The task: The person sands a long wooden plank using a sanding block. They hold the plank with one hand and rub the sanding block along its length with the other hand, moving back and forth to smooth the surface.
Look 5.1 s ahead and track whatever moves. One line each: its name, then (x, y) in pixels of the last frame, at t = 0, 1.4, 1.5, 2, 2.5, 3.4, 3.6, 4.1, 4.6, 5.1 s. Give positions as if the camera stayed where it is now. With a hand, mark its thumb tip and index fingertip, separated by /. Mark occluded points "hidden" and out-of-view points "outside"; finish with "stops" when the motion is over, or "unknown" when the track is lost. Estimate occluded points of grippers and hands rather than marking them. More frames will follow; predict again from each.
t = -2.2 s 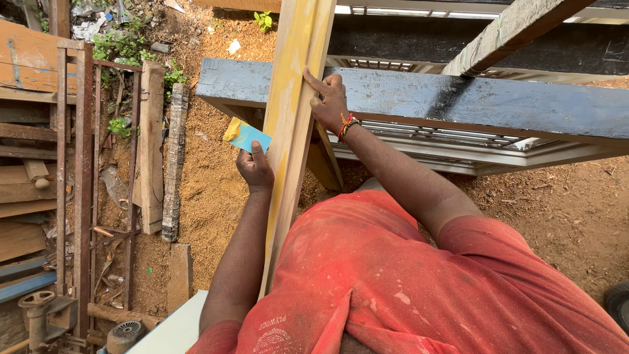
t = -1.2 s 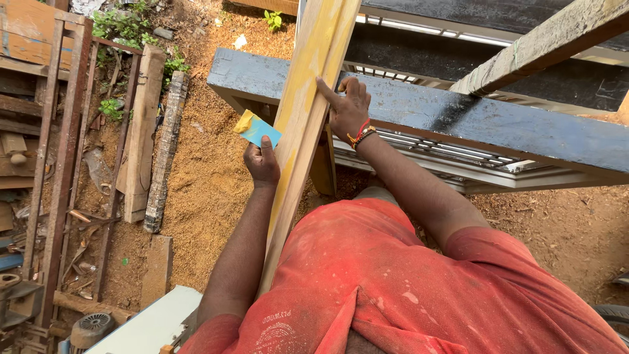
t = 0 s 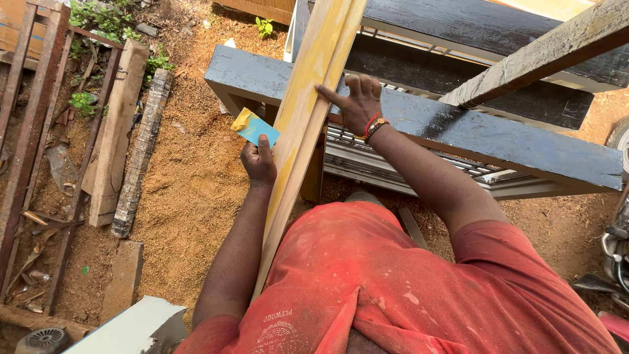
blue putty scraper with yellow filler: (255, 129) (254, 128) (255, 128) (251, 127) (253, 125) (318, 147) (329, 144) (351, 113) (344, 71) (331, 93)
left hand: (262, 135)/(269, 151) (261, 135)/(267, 148) (260, 135)/(267, 148) (257, 134)/(265, 148) (260, 132)/(267, 144) (321, 154)/(325, 165) (331, 155)/(336, 163) (337, 149)/(337, 162) (266, 150)/(268, 154) (272, 147)/(272, 149)
right hand: (347, 96)/(318, 87) (337, 114)/(320, 81) (328, 120)/(309, 96) (317, 128)/(304, 100) (343, 61)/(354, 25) (343, 137)/(342, 150) (348, 143)/(335, 148) (357, 119)/(349, 104) (345, 84)/(339, 65) (336, 103)/(332, 96)

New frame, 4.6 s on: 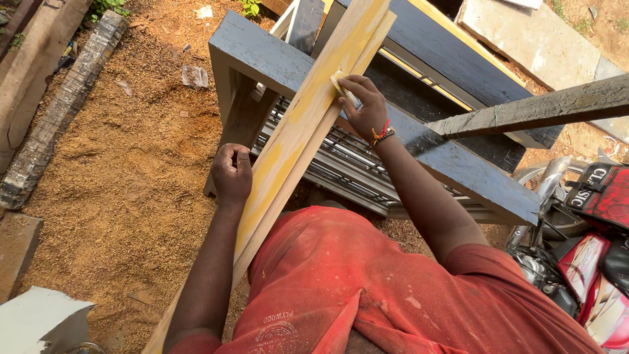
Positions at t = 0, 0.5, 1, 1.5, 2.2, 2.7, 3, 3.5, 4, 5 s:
blue putty scraper with yellow filler: (345, 88) (326, 106) (365, 24) (342, 62) (320, 116) (383, 160) (395, 190) (436, 207) (451, 199) (393, 117)
left hand: (244, 148)/(245, 152) (251, 146)/(250, 147) (247, 138)/(249, 139) (257, 131)/(259, 134) (249, 145)/(251, 138) (303, 148)/(294, 124) (336, 97)/(331, 63) (392, 22)/outside outside (307, 168)/(293, 148)
right hand: (341, 101)/(341, 81) (329, 117)/(326, 109) (371, 27)/(363, 21) (356, 63)/(341, 60) (331, 120)/(314, 114) (386, 165)/(379, 154) (397, 193)/(390, 181) (443, 208)/(435, 198) (459, 200)/(448, 191) (399, 115)/(388, 109)

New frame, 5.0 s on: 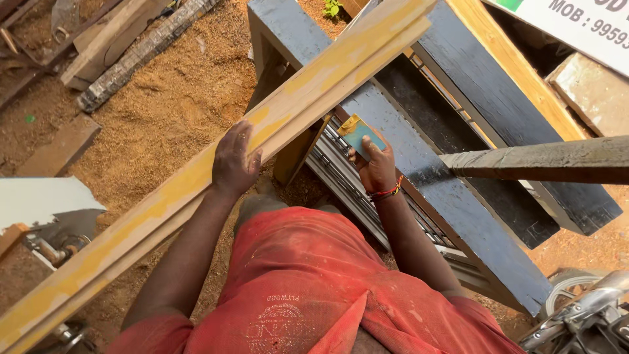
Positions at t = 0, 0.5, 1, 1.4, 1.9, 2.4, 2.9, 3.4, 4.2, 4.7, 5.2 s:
blue putty scraper with yellow filler: (361, 136) (326, 111) (346, 107) (360, 92) (372, 123) (342, 108) (340, 115) (360, 90) (350, 182) (344, 242) (333, 268)
left hand: (257, 151)/(248, 125) (281, 128)/(278, 106) (295, 133)/(290, 109) (294, 128)/(290, 107) (293, 129)/(289, 107) (294, 127)/(292, 108) (292, 123)/(290, 107) (291, 117)/(294, 99) (308, 154)/(306, 119) (337, 141)/(367, 116) (390, 68)/(401, 25)
right hand: (366, 135)/(360, 127) (337, 123)/(324, 111) (358, 107)/(344, 101) (369, 94)/(363, 84) (372, 119)/(380, 115) (350, 120)/(340, 106) (351, 121)/(345, 112) (365, 97)/(361, 90) (353, 188)/(348, 177) (342, 246)/(341, 233) (330, 272)/(335, 259)

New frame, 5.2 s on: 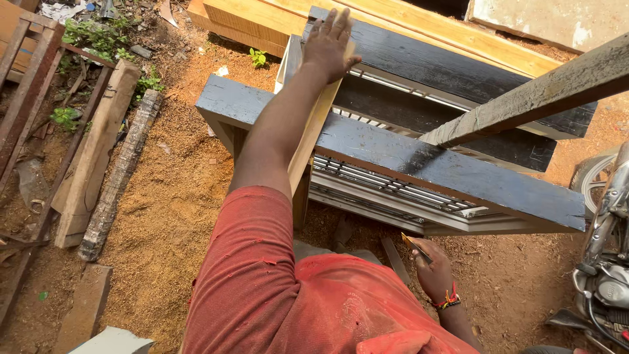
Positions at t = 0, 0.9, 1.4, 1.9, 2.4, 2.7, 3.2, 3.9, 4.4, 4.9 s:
blue putty scraper with yellow filler: (416, 248) (419, 208) (441, 218) (404, 189) (422, 188) (406, 180) (366, 171) (396, 152) (348, 144) (298, 126)
left hand: (360, 57)/(348, 20) (337, 168)/(337, 135) (369, 68)/(370, 34) (326, 150)/(306, 129) (360, 73)/(360, 47) (345, 86)/(340, 55) (311, 236)/(285, 220) (338, 97)/(325, 68) (296, 275)/(274, 264) (269, 189)/(255, 174)
right hand: (415, 252)/(412, 239) (416, 210)/(413, 197) (440, 222)/(436, 209) (404, 193)/(398, 179) (420, 191)/(415, 179) (406, 183)/(399, 172) (366, 174)/(356, 167) (400, 153)/(390, 144) (351, 142)/(341, 133) (312, 133)/(296, 128)

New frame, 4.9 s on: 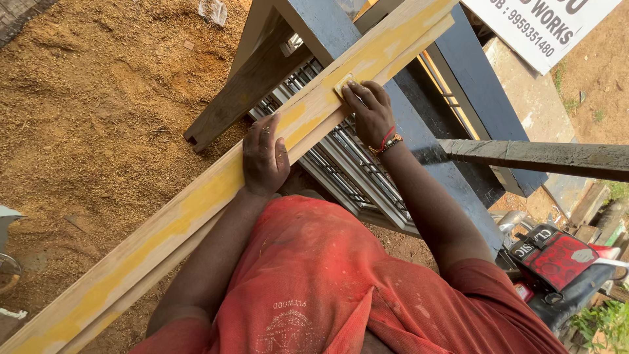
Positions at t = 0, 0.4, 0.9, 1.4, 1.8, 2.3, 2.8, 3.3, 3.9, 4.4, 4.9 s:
blue putty scraper with yellow filler: (346, 88) (354, 83) (350, 70) (326, 108) (367, 103) (338, 118) (338, 104) (315, 145) (420, 150) (352, 143) (265, 184)
left hand: (280, 140)/(277, 115) (289, 131)/(289, 106) (297, 123)/(295, 94) (297, 123)/(297, 96) (301, 129)/(305, 104) (298, 129)/(305, 105) (292, 127)/(283, 96) (288, 132)/(278, 102) (356, 147)/(372, 119) (245, 207)/(243, 185) (181, 264)/(160, 251)
right hand: (355, 105)/(344, 88) (366, 85)/(355, 82) (360, 78)/(350, 72) (337, 113)/(323, 104) (368, 116)/(364, 93) (351, 123)/(339, 112) (343, 110)/(338, 108) (322, 148)/(312, 142) (421, 151)/(418, 139) (353, 146)/(345, 136) (266, 187)/(257, 172)

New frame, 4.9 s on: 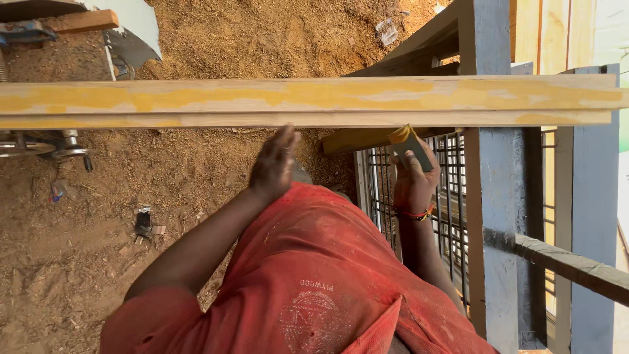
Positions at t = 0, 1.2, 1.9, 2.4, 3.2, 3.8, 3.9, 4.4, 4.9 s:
blue putty scraper with yellow filler: (410, 148) (326, 109) (351, 101) (382, 113) (439, 122) (375, 116) (363, 115) (313, 130) (425, 132)
left hand: (287, 158)/(295, 134) (291, 108)/(295, 71) (294, 102)/(303, 72) (296, 108)/(309, 81) (295, 107)/(304, 72) (291, 103)/(301, 73) (290, 102)/(299, 71) (290, 95)/(297, 73) (296, 109)/(303, 86)
right hand: (409, 152)/(412, 136) (321, 129)/(324, 109) (346, 120)/(348, 102) (382, 134)/(381, 114) (438, 126)/(433, 117) (377, 121)/(374, 116) (365, 121)/(362, 116) (318, 138)/(314, 130) (426, 144)/(424, 130)

